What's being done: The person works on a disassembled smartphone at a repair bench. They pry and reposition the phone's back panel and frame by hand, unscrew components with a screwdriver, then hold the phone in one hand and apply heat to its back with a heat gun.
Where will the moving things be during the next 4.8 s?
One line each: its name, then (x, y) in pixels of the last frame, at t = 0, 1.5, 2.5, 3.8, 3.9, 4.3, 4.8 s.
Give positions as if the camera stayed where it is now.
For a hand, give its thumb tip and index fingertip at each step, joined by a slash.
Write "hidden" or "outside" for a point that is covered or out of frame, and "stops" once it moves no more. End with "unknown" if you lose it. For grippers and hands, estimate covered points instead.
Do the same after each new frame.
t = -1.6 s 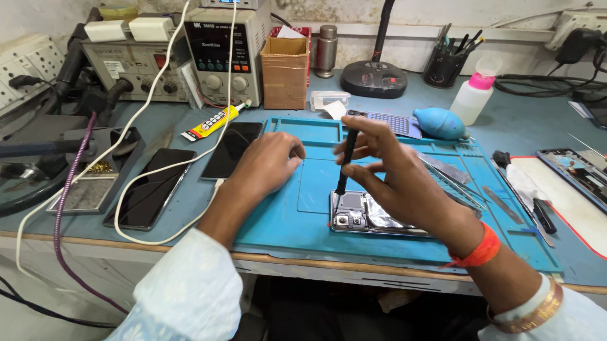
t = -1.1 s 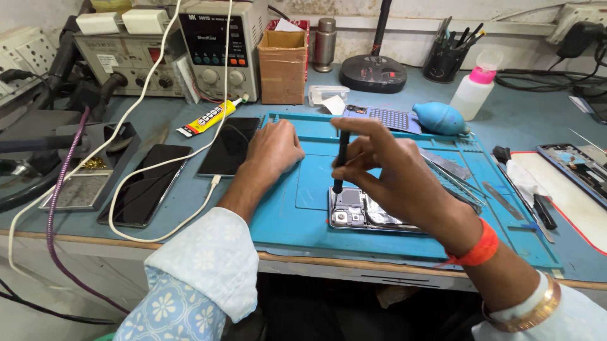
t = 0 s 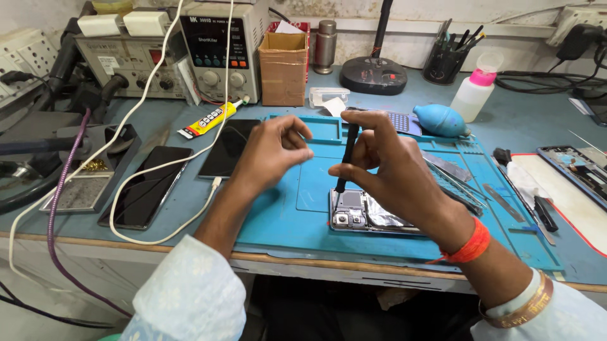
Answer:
black precision screwdriver: (347, 157) (371, 142) (363, 142) (351, 143) (354, 145) stops
left hand: (309, 154)/(307, 140) (326, 197)/(330, 175) (332, 192)/(344, 163) (345, 243)/(337, 170) (341, 240)/(338, 171) stops
right hand: (338, 171)/(344, 117) (362, 153)/(384, 98) (358, 154)/(371, 101) (350, 154)/(350, 102) (351, 153)/(354, 101) (354, 154)/(364, 99) (354, 153)/(357, 99)

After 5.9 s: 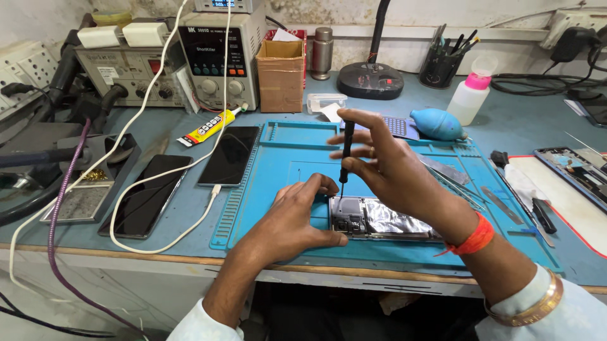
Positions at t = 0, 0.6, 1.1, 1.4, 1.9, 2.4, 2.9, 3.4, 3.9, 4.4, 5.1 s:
black precision screwdriver: (346, 153) (344, 151) (443, 136) (513, 150) (502, 154) (502, 156) (492, 157) (487, 157) (416, 169) (387, 174) (366, 180)
left hand: (345, 245)/(333, 194) (344, 243)/(331, 196) (342, 244)/(331, 194) (345, 244)/(333, 188) (340, 245)/(332, 189) (339, 242)/(331, 184) (304, 182)/(302, 165) (290, 169)/(286, 164) (347, 229)/(347, 190) (343, 225)/(340, 188) (335, 233)/(346, 202)
right hand: (342, 164)/(342, 111) (338, 163)/(342, 108) (429, 146)/(485, 100) (493, 161)/(570, 133) (486, 164)/(561, 135) (484, 165)/(559, 135) (475, 162)/(550, 134) (471, 159)/(542, 132) (407, 180)/(463, 127) (382, 189)/(413, 131) (361, 202)/(371, 142)

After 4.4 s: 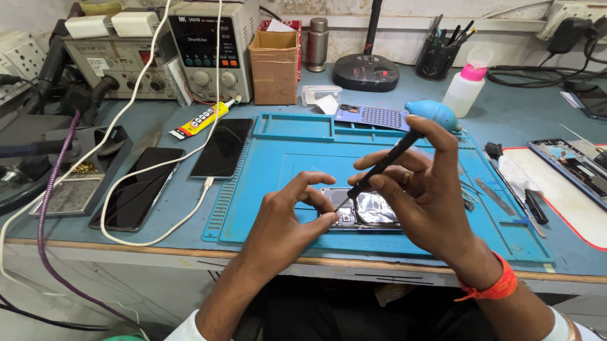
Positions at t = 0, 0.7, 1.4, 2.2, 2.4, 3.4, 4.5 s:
black precision screwdriver: (381, 166) (359, 173) (355, 166) (354, 167) (356, 169) (343, 172) (340, 172)
left hand: (337, 218)/(334, 180) (329, 226)/(341, 195) (311, 202)/(317, 189) (308, 204)/(313, 190) (308, 204)/(314, 188) (310, 204)/(316, 188) (317, 209)/(323, 194)
right hand: (376, 182)/(407, 122) (355, 194)/(364, 134) (343, 184)/(356, 121) (349, 189)/(355, 125) (347, 185)/(362, 124) (336, 199)/(341, 130) (334, 193)/(338, 128)

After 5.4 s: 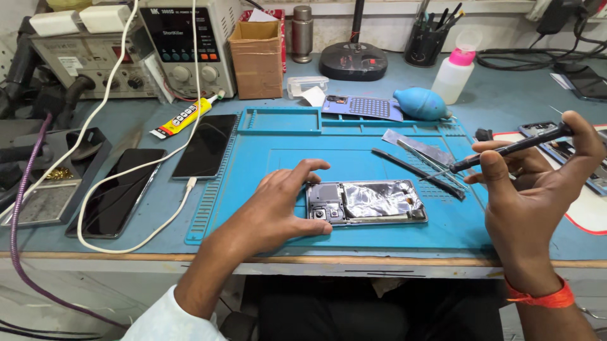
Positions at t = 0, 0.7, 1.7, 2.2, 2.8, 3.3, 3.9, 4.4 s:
black precision screwdriver: (503, 151) (456, 182) hidden hidden (447, 195) stops
opened smartphone with exposed battery: (366, 203) (362, 199) (364, 196) (353, 145) (327, 136) (272, 117) (269, 131) (274, 134)
left hand: (328, 236)/(324, 169) (323, 234)/(321, 174) (327, 232)/(330, 155) (322, 180)/(283, 121) (327, 161)/(323, 145) (264, 128)/(263, 115) (259, 135)/(247, 115) (265, 141)/(251, 118)
right hand: (484, 152)/(555, 121) (441, 182)/(442, 169) (402, 198)/(390, 176) (391, 167)/(386, 153) (362, 151)/(346, 147) (379, 194)/(376, 171) (390, 134)/(387, 103) (390, 118)/(379, 118)

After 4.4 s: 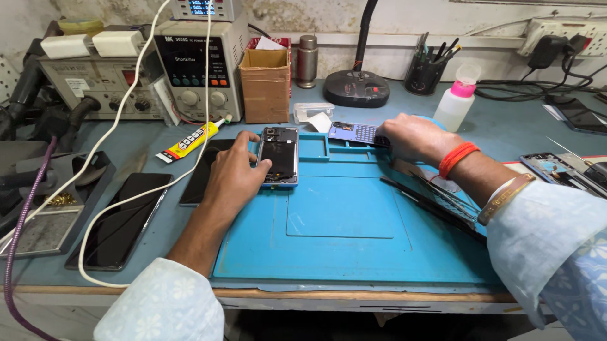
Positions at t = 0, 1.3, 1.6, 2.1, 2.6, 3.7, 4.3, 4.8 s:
purple phone back panel: (360, 133) (354, 189) (340, 193) (344, 191) (348, 191) stops
thin flat metal strip: (426, 176) (426, 176) (426, 176) (426, 176) (426, 176) (426, 176) (426, 176) (410, 175)
bunch of tweezers and pry tools: (438, 195) (438, 195) (435, 188) (456, 197) (480, 201) (490, 202) (506, 210) (506, 210)
left hand: (268, 163)/(254, 140) (340, 189)/(331, 166) (330, 188)/(319, 162) (333, 192)/(321, 162) (327, 192)/(319, 164) (331, 192)/(321, 166) stops
right hand: (392, 142)/(381, 142) (489, 211)/(492, 166) (415, 197)/(413, 167) (424, 186)/(427, 172) (443, 185)/(449, 178) (460, 180)/(464, 150) (432, 177)/(437, 156) (414, 183)/(423, 178)

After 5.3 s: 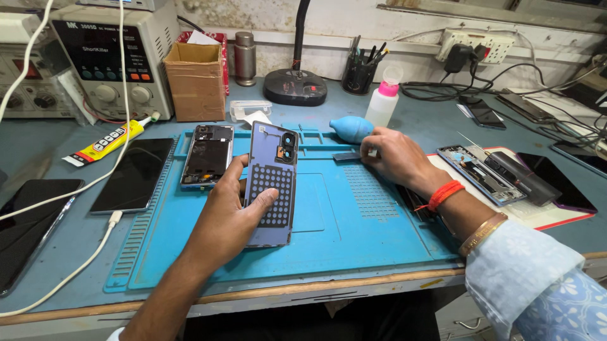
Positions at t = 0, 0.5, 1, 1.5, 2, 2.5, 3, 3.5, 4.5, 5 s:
purple phone back panel: (271, 185) (272, 183) (270, 185) (272, 183) (262, 187) (287, 235) (298, 239) (300, 233) (293, 222) (289, 221)
dark electric tool with long metal tip: (521, 176) (521, 176) (521, 176) (521, 173) (521, 170) (471, 259) (414, 300) (413, 300) (427, 283) (427, 287)
left hand: (275, 192)/(265, 163) (276, 190)/(266, 162) (273, 193)/(264, 163) (276, 191)/(266, 160) (266, 198)/(258, 170) (282, 237)/(284, 202) (293, 245)/(293, 209) (296, 237)/(294, 205) (291, 224)/(285, 192) (272, 213)/(279, 186)
right hand: (367, 160)/(367, 156) (383, 186)/(379, 178) (364, 172)/(359, 159) (465, 153)/(481, 129) (484, 163)/(498, 147) (470, 219)/(434, 232) (410, 283)/(393, 267) (400, 273)/(383, 260) (404, 239)/(383, 232) (402, 245)/(385, 239)

